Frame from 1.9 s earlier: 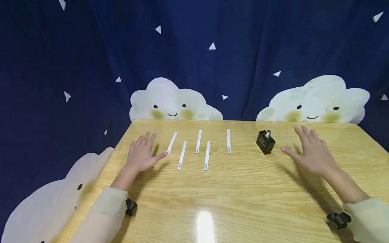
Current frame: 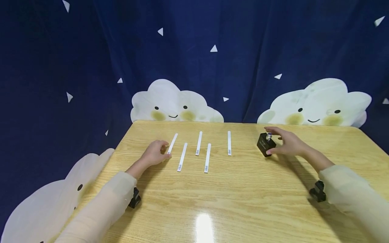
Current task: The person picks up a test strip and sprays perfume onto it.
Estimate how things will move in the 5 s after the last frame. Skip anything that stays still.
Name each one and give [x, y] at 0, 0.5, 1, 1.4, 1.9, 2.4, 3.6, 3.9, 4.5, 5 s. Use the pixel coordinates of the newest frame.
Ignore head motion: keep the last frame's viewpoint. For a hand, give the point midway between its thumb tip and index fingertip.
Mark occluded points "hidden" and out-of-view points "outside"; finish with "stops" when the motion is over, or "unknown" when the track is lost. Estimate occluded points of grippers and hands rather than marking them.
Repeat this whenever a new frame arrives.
black perfume bottle: [266, 144] [266, 145] [267, 146] [268, 147] [264, 150] [264, 151] [258, 147] [257, 149] [252, 148] [247, 148]
white paper test strip: [173, 144] [171, 144] [170, 144] [169, 144] [169, 145] [171, 145] [182, 140] [186, 141] [201, 144] [209, 144]
left hand: [171, 150] [168, 150] [165, 152] [165, 152] [165, 152] [165, 152] [176, 149] [180, 150] [193, 152] [200, 152]
right hand: [267, 140] [266, 142] [267, 144] [267, 146] [262, 147] [259, 147] [254, 141] [251, 144] [246, 144] [240, 145]

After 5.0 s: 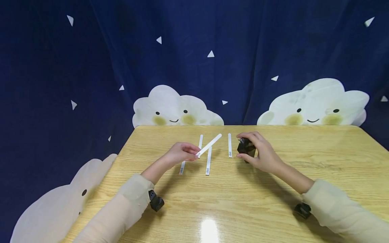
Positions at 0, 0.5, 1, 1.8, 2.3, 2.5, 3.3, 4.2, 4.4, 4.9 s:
black perfume bottle: [246, 149] [247, 150] [249, 149] [251, 150] [253, 150] [255, 151] [260, 151] [267, 149] [269, 150] [270, 151]
white paper test strip: [208, 146] [211, 146] [212, 147] [210, 148] [201, 147] [194, 146] [177, 145] [174, 147] stops
left hand: [200, 154] [203, 155] [204, 156] [202, 156] [193, 155] [187, 154] [174, 152] [171, 154] [169, 153] [171, 157]
right hand: [240, 146] [240, 148] [241, 145] [243, 145] [246, 145] [248, 146] [253, 146] [263, 144] stops

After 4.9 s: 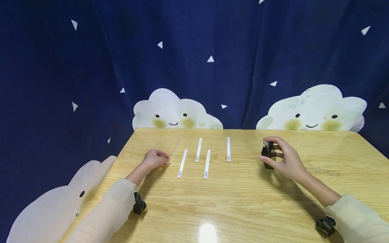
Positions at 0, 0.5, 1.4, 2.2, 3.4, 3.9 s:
black perfume bottle: [268, 155] [268, 155] [269, 156] [269, 158] [266, 157] [257, 155]
white paper test strip: [182, 163] [182, 163] [182, 163] [182, 162] [185, 158] [189, 153]
left hand: [170, 160] [168, 160] [183, 170] [181, 171] [181, 165] [186, 162]
right hand: [264, 150] [263, 150] [264, 151] [265, 153] [260, 152] [252, 150]

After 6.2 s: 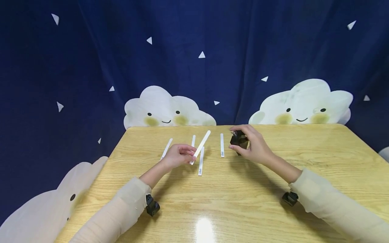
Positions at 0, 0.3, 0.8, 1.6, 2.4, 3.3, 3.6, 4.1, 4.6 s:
black perfume bottle: [239, 142] [241, 142] [251, 141] [258, 139] [259, 141] [260, 142] [261, 142] [262, 144] [259, 146]
white paper test strip: [201, 147] [200, 148] [190, 148] [177, 151] [177, 145] stops
white paper test strip: [193, 142] [193, 142] [193, 142] [193, 142] [193, 142] [193, 142] [194, 149] stops
left hand: [198, 155] [197, 156] [188, 156] [178, 156] [181, 155] [193, 155] [190, 157] [189, 157] [191, 160]
right hand: [232, 138] [234, 139] [244, 137] [252, 133] [253, 135] [254, 136] [255, 136] [256, 138] [252, 140]

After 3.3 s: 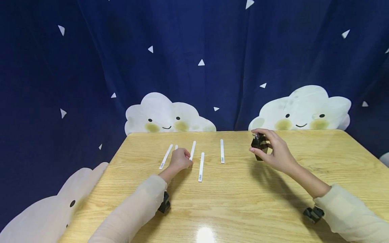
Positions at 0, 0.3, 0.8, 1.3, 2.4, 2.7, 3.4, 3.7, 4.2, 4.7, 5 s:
black perfume bottle: [260, 146] [260, 147] [261, 149] [258, 151] [245, 155] [241, 156] [237, 154] [236, 154] [236, 154] [238, 154] [240, 155]
white paper test strip: [193, 151] [192, 153] [190, 154] [193, 154] [193, 157] [198, 156] [201, 156] stops
left hand: [193, 161] [190, 162] [189, 162] [191, 165] [192, 167] [195, 166] [198, 166] stops
right hand: [253, 141] [254, 141] [255, 143] [251, 145] [237, 151] [233, 151] [229, 150] [228, 150] [228, 151] [230, 150] [233, 150]

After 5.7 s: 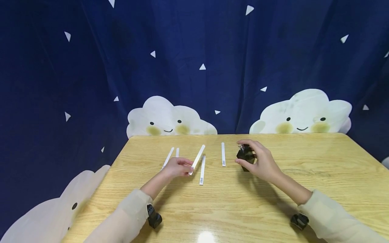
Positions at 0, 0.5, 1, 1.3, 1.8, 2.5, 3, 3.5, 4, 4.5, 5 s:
black perfume bottle: [246, 157] [246, 157] [247, 158] [252, 158] [252, 159] [252, 161] [253, 162] [253, 162] [254, 163] [250, 163] [246, 162]
white paper test strip: [197, 159] [191, 156] [190, 153] stops
white paper test strip: [202, 170] [202, 170] [202, 170] [202, 170] [202, 170] [202, 169] [207, 170] [206, 169] [207, 168] [202, 159] [205, 159]
left hand: [195, 167] [192, 161] [192, 157] [188, 160] [193, 167] [204, 178] [202, 178] [200, 179] [200, 178] [197, 171] [200, 171]
right hand: [239, 152] [239, 152] [241, 152] [244, 153] [245, 154] [244, 156] [246, 157] [246, 157] [246, 158] [242, 158] [238, 157]

